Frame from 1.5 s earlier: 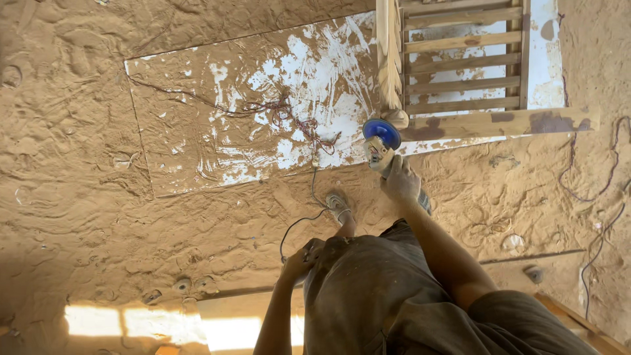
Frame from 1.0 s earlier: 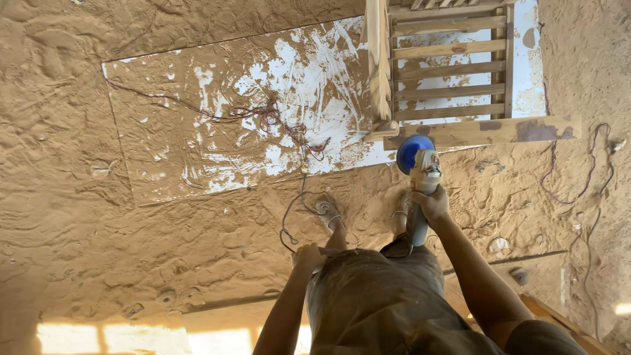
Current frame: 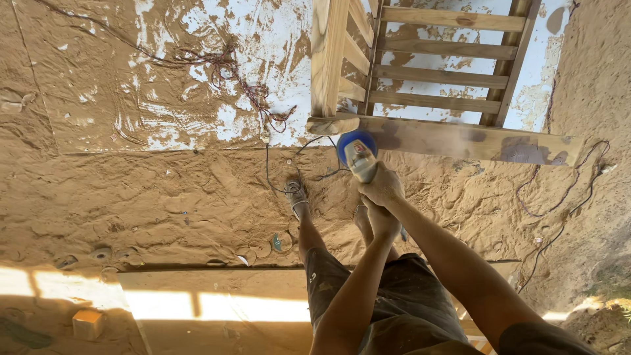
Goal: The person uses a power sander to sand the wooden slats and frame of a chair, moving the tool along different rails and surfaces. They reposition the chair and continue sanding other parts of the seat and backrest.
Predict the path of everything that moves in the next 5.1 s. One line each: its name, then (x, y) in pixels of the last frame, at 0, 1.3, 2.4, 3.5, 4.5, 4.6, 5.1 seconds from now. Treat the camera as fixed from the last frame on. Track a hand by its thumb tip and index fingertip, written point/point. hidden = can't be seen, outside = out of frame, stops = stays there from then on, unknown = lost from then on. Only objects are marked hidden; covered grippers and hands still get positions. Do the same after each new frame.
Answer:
angle grinder sander with blue disc: (362, 165) (351, 165) (382, 144) (452, 191) (493, 220) (490, 221) (459, 222)
left hand: (403, 201)/(370, 192) (390, 204)/(359, 194) (403, 192)/(378, 182) (405, 244)/(403, 222) (401, 227)/(403, 210) (397, 225)/(396, 209) (379, 218)/(380, 201)
right hand: (356, 186)/(372, 166) (348, 186)/(361, 171) (369, 165)/(386, 154) (451, 212)/(435, 205) (592, 282)/(544, 226) (592, 289)/(543, 229) (564, 312)/(509, 235)

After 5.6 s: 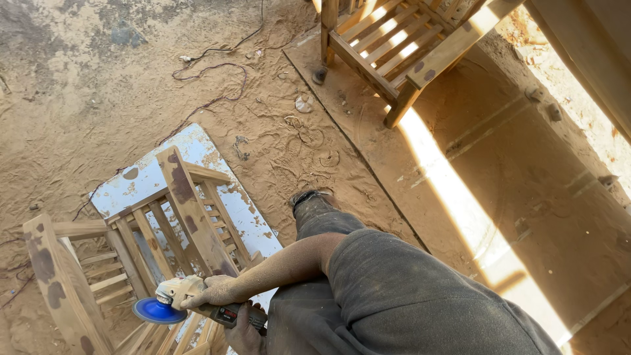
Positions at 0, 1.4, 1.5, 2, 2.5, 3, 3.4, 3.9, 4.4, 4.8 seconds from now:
angle grinder sander with blue disc: (187, 295) (182, 237) (191, 235) (203, 225) (229, 255) (222, 271) (221, 267) (245, 255) (253, 269) (235, 245)
left hand: (243, 303)/(239, 301) (232, 213)/(234, 229) (233, 208)/(237, 221) (242, 203)/(239, 209) (249, 222)/(258, 232) (241, 240)/(251, 249) (243, 238)/(253, 249) (262, 228)/(271, 240) (258, 239)/(269, 251) (257, 222)/(263, 235)
right hand: (151, 302)/(161, 316) (168, 236)/(187, 245) (179, 229)/(195, 238) (208, 225)/(214, 232) (245, 257)/(240, 255) (239, 273)/(232, 267) (240, 269)/(233, 263) (264, 256)/(256, 249) (271, 262)/(262, 258) (253, 245)/(249, 239)

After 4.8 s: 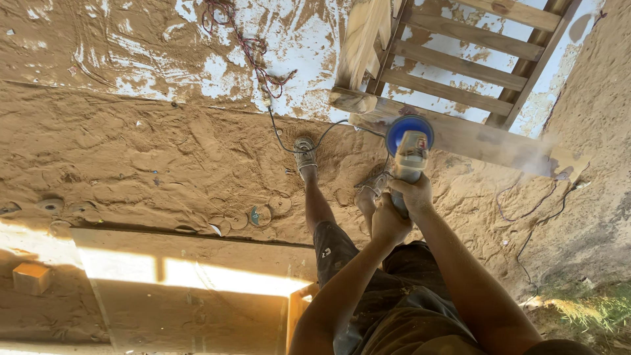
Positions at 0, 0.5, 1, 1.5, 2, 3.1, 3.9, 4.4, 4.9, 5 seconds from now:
angle grinder sander with blue disc: (410, 158) (371, 153) (399, 155) (372, 154) (396, 163) (400, 156) (406, 134) (446, 155) (419, 150) (420, 150)
left hand: (411, 214)/(390, 198) (400, 203)/(373, 190) (416, 210)/(394, 197) (394, 208)/(369, 194) (415, 215)/(389, 202) (415, 209)/(390, 194) (418, 189)/(395, 177) (427, 212)/(410, 191) (415, 205)/(397, 187) (415, 204)/(396, 190)
right hand: (391, 183)/(399, 174) (361, 180)/(371, 170) (385, 180)/(394, 171) (360, 180)/(371, 171) (383, 187)/(390, 179) (386, 179)/(394, 173) (390, 157)/(398, 150) (422, 171)/(429, 167) (399, 169)/(408, 165) (400, 167)/(406, 164)

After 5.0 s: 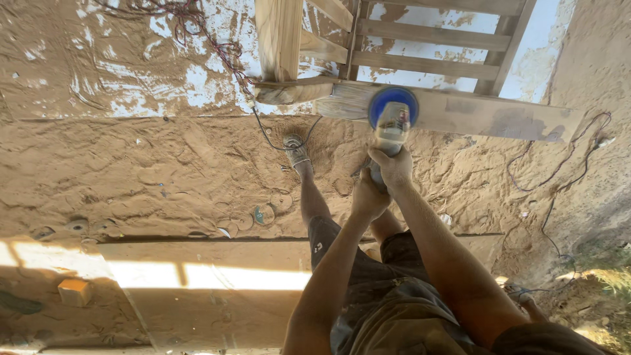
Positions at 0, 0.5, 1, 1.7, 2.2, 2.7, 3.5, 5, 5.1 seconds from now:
angle grinder sander with blue disc: (391, 131) (364, 133) (320, 135) (393, 149) (353, 142) (377, 142) (361, 129) (408, 134) (438, 134)
left hand: (394, 188)/(374, 175) (382, 189)/(361, 178) (358, 178)/(340, 176) (409, 203)/(387, 192) (383, 191)/(361, 180) (397, 195)/(373, 183) (398, 179)/(373, 165) (416, 193)/(398, 175) (424, 193)/(412, 175)
right hand: (371, 152)/(380, 147) (350, 160)/(361, 152) (317, 164)/(329, 151) (379, 175)/(389, 168) (342, 169)/(357, 157) (363, 168)/(375, 160) (353, 159)/(364, 146) (406, 160)/(411, 153) (430, 157)/(431, 154)

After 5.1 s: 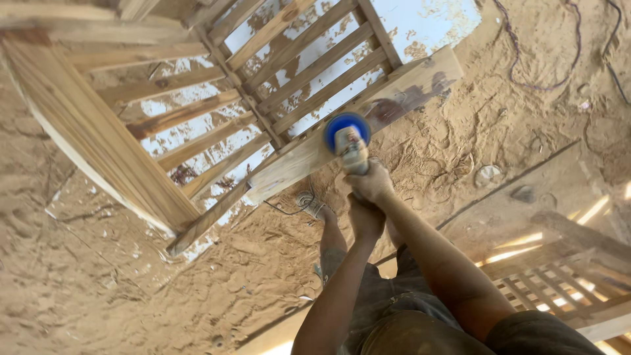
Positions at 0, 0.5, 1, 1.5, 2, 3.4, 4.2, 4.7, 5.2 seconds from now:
angle grinder sander with blue disc: (351, 152) (421, 96) (404, 107) (411, 96) (417, 96) (346, 160) (354, 159) (439, 104) (419, 111)
left hand: (383, 199)/(362, 192) (427, 156)/(402, 146) (420, 166)/(393, 159) (424, 160)/(398, 149) (430, 159)/(403, 149) (384, 205)/(360, 198) (390, 205)/(368, 199) (434, 164)/(412, 151) (426, 175)/(400, 159)
right hand: (346, 181)/(355, 172) (404, 120)/(407, 117) (391, 134)/(396, 127) (396, 122)/(399, 117) (402, 122)/(404, 117) (342, 190)/(353, 182) (353, 189)/(362, 181) (420, 124)/(421, 123) (400, 136)/(404, 129)

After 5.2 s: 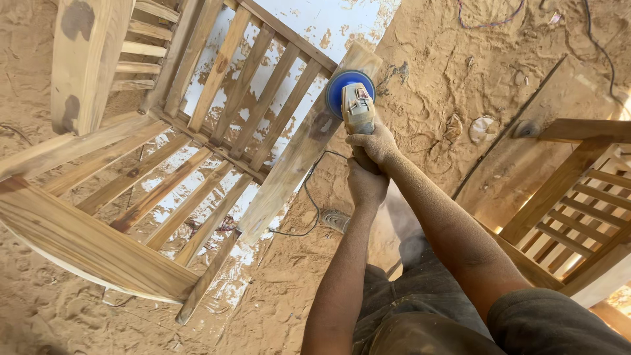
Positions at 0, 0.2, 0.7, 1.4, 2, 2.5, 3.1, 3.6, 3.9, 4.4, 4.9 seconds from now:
angle grinder sander with blue disc: (357, 110) (350, 121) (364, 97) (363, 101) (339, 127) (333, 143) (354, 138) (326, 160) (352, 126) (352, 125) (326, 156)
left hand: (388, 167)/(360, 160) (384, 174)/(357, 169) (391, 154)/(365, 150) (394, 157)/(365, 154) (376, 178)/(350, 175) (369, 186)/(345, 179) (404, 175)/(381, 171) (386, 180)/(362, 184) (402, 164)/(382, 162) (392, 173)/(367, 170) (371, 197)/(348, 197)
right hand: (348, 141)/(352, 132) (344, 152)/(349, 143) (353, 126)/(358, 122) (356, 129)/(360, 127) (335, 159)/(340, 150) (332, 174)/(337, 164) (357, 170)/(364, 160) (337, 188)/(341, 176) (357, 160)/(365, 151) (350, 158)/(353, 148) (330, 189)/(335, 179)

